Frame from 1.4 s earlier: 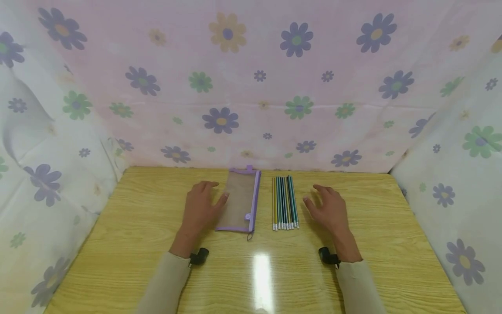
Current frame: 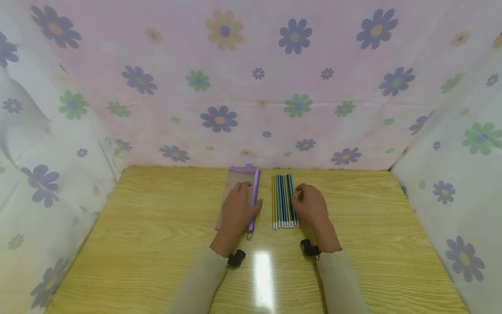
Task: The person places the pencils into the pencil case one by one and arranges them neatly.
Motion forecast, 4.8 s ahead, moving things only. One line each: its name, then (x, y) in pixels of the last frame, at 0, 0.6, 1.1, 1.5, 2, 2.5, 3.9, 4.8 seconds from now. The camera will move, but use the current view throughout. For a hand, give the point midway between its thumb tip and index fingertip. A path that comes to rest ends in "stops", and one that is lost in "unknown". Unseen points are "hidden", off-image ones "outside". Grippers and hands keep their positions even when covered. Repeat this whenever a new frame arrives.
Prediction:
mesh pencil case with purple zipper: (239, 200) (239, 201) (240, 201) (240, 202) (240, 202) (241, 201) (245, 202) (249, 203)
teal striped pencil: (294, 200) (294, 200) (294, 200) (294, 200) (294, 200) (293, 198) (274, 202) (264, 204)
right hand: (289, 194) (290, 196) (289, 200) (289, 203) (288, 203) (288, 202) (269, 203) (260, 201)

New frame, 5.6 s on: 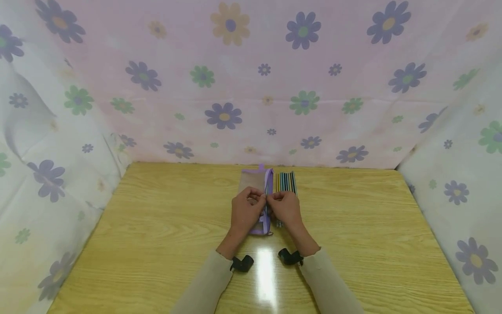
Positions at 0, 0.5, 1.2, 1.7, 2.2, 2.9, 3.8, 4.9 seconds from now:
light blue striped pencil: (296, 199) (296, 199) (296, 199) (296, 199) (296, 199) (298, 199) (299, 199) (283, 196)
right hand: (262, 198) (262, 198) (284, 190) (293, 192) (293, 197) (294, 203) (294, 202) (280, 198)

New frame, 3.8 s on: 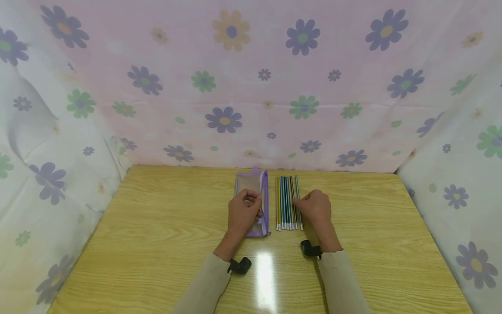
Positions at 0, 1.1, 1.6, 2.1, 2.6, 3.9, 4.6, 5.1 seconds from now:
light blue striped pencil: (299, 202) (283, 200) (275, 201) (270, 202) (265, 204) hidden hidden hidden
right hand: (293, 206) (280, 201) (271, 202) (266, 202) (262, 203) (285, 198) (289, 201) (289, 204)

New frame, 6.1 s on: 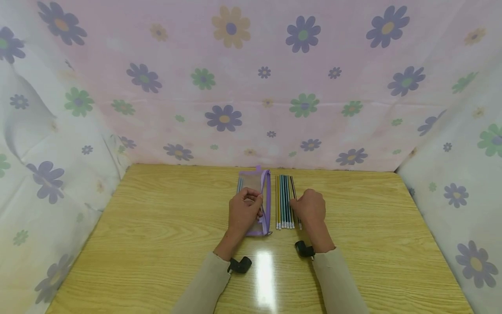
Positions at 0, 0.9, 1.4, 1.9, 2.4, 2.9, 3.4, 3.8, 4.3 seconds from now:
black striped pencil: (296, 202) (295, 202) (291, 200) (284, 200) (278, 201) (272, 201) (270, 201) stops
right hand: (293, 206) (292, 206) (286, 205) (280, 204) (274, 204) (269, 204) (266, 203) stops

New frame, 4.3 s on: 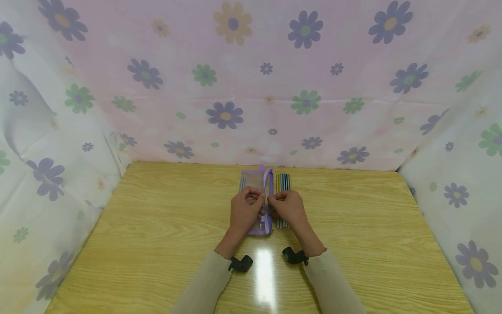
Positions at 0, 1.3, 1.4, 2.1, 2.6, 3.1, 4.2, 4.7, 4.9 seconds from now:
yellow striped pencil: (292, 200) (292, 200) (292, 200) (292, 200) (293, 200) (294, 200) (286, 198) (282, 198) (278, 198)
right hand: (264, 200) (285, 196) (286, 196) (288, 201) (289, 204) (291, 205) (285, 202) (278, 201) (276, 201)

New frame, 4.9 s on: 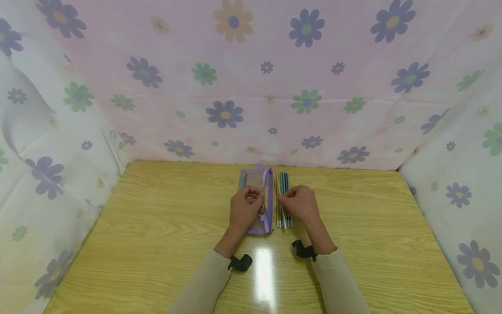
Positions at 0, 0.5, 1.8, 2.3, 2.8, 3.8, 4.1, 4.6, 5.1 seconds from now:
yellow striped pencil: (278, 198) (274, 200) (268, 202) (267, 203) hidden hidden hidden hidden hidden
right hand: (276, 200) (271, 203) (264, 198) (263, 199) (269, 196) (286, 197) (285, 200) (288, 206) (290, 205)

